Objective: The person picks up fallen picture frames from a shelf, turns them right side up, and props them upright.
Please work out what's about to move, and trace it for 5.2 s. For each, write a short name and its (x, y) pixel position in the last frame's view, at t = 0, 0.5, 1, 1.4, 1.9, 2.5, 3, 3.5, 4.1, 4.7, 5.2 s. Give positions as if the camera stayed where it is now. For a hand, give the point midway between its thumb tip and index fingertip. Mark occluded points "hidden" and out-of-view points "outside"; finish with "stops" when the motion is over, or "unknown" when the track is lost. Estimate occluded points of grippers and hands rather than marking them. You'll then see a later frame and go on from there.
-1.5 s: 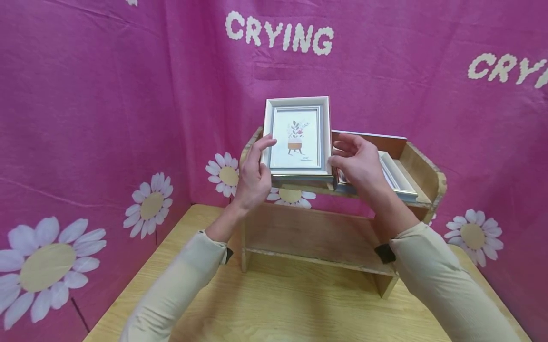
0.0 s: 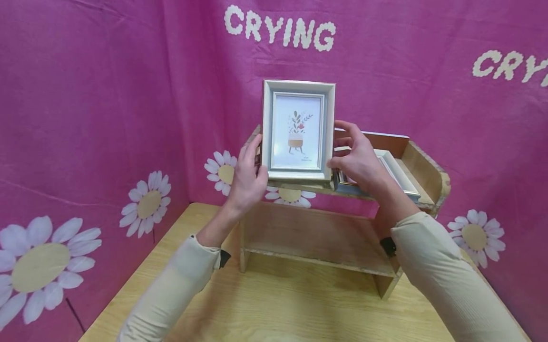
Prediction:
left hand: (268, 149) (268, 152) (270, 157) (270, 159) (273, 162) (279, 165) (286, 166) (289, 167) (296, 168) stops
right hand: (330, 142) (328, 142) (327, 138) (324, 139) (323, 140) (322, 141) (322, 142) (320, 141) (319, 141) (318, 95) (287, 103)

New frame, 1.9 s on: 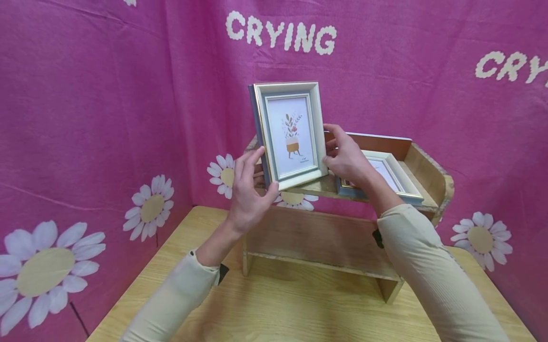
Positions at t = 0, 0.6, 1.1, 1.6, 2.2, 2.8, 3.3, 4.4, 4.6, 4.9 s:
white picture frame with flower print: (289, 134) (290, 134) (293, 134) (293, 134) (295, 134) (296, 134) (300, 137) (306, 136) stops
left hand: (274, 165) (280, 168) (287, 169) (290, 169) (297, 171) (297, 170) (300, 171) (294, 170) stops
right hand: (324, 143) (323, 143) (323, 145) (321, 144) (321, 143) (318, 98) (287, 106) (298, 111) stops

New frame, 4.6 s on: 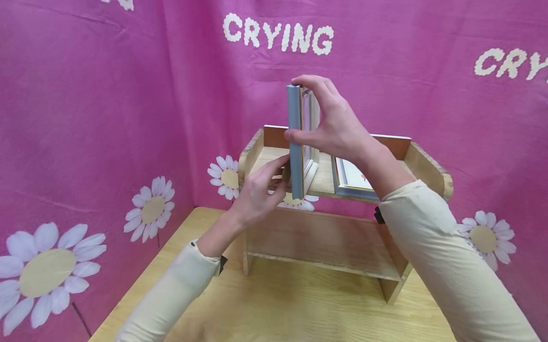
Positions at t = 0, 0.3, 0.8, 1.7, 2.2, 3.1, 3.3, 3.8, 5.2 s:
left hand: (292, 170) (291, 168) (287, 167) (288, 168) (287, 168) (285, 167) (285, 167) (286, 163) (279, 156)

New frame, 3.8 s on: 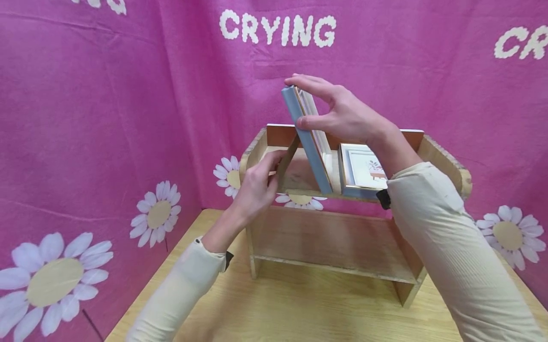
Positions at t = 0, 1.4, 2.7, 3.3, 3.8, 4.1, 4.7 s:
white picture frame with flower print: (310, 138) (305, 136) (304, 132) (300, 131) stops
left hand: (288, 163) (281, 157) (302, 161) (293, 160) (287, 159) (282, 158) (278, 158)
right hand: (294, 105) (284, 103) (280, 99) (282, 90) (285, 86) (290, 86) (301, 86)

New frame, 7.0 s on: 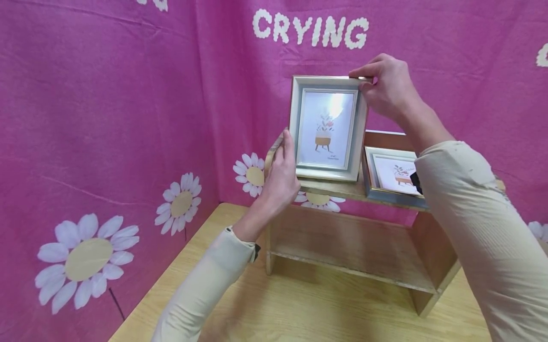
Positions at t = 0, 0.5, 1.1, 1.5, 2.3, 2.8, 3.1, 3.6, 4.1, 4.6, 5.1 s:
white picture frame with flower print: (407, 177) (407, 177) (407, 177) (407, 177) (409, 177) (409, 176) (411, 173) (416, 166) (422, 155) (426, 150) (425, 146)
left hand: (293, 152) (292, 153) (308, 157) (351, 170) (377, 175) (379, 178) (381, 178) (381, 178) (380, 179) (378, 176) (375, 175)
right hand: (357, 85) (358, 81) (392, 86) (433, 120) (440, 181) (445, 179) (451, 179) (459, 174) (464, 171) stops

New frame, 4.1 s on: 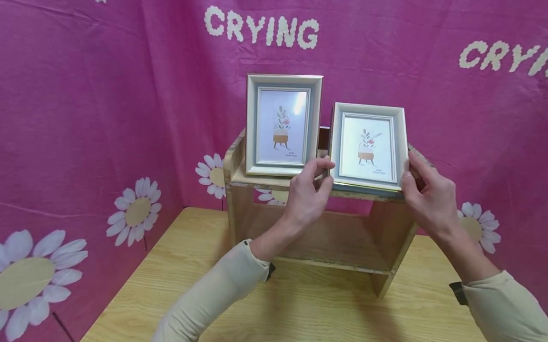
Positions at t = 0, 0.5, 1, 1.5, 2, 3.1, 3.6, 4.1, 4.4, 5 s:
white picture frame with flower print: (367, 148) (370, 143) (370, 140) (373, 137) (372, 133) (376, 135) (375, 135) (373, 134) (369, 134) (366, 134)
left hand: (333, 172) (331, 170) (329, 169) (329, 171) (329, 168) (331, 163) (334, 164) (339, 168) (341, 169) (346, 173)
right hand: (403, 161) (407, 160) (406, 160) (403, 162) (403, 160) (410, 150) (407, 143) (404, 141) (399, 140) (390, 140)

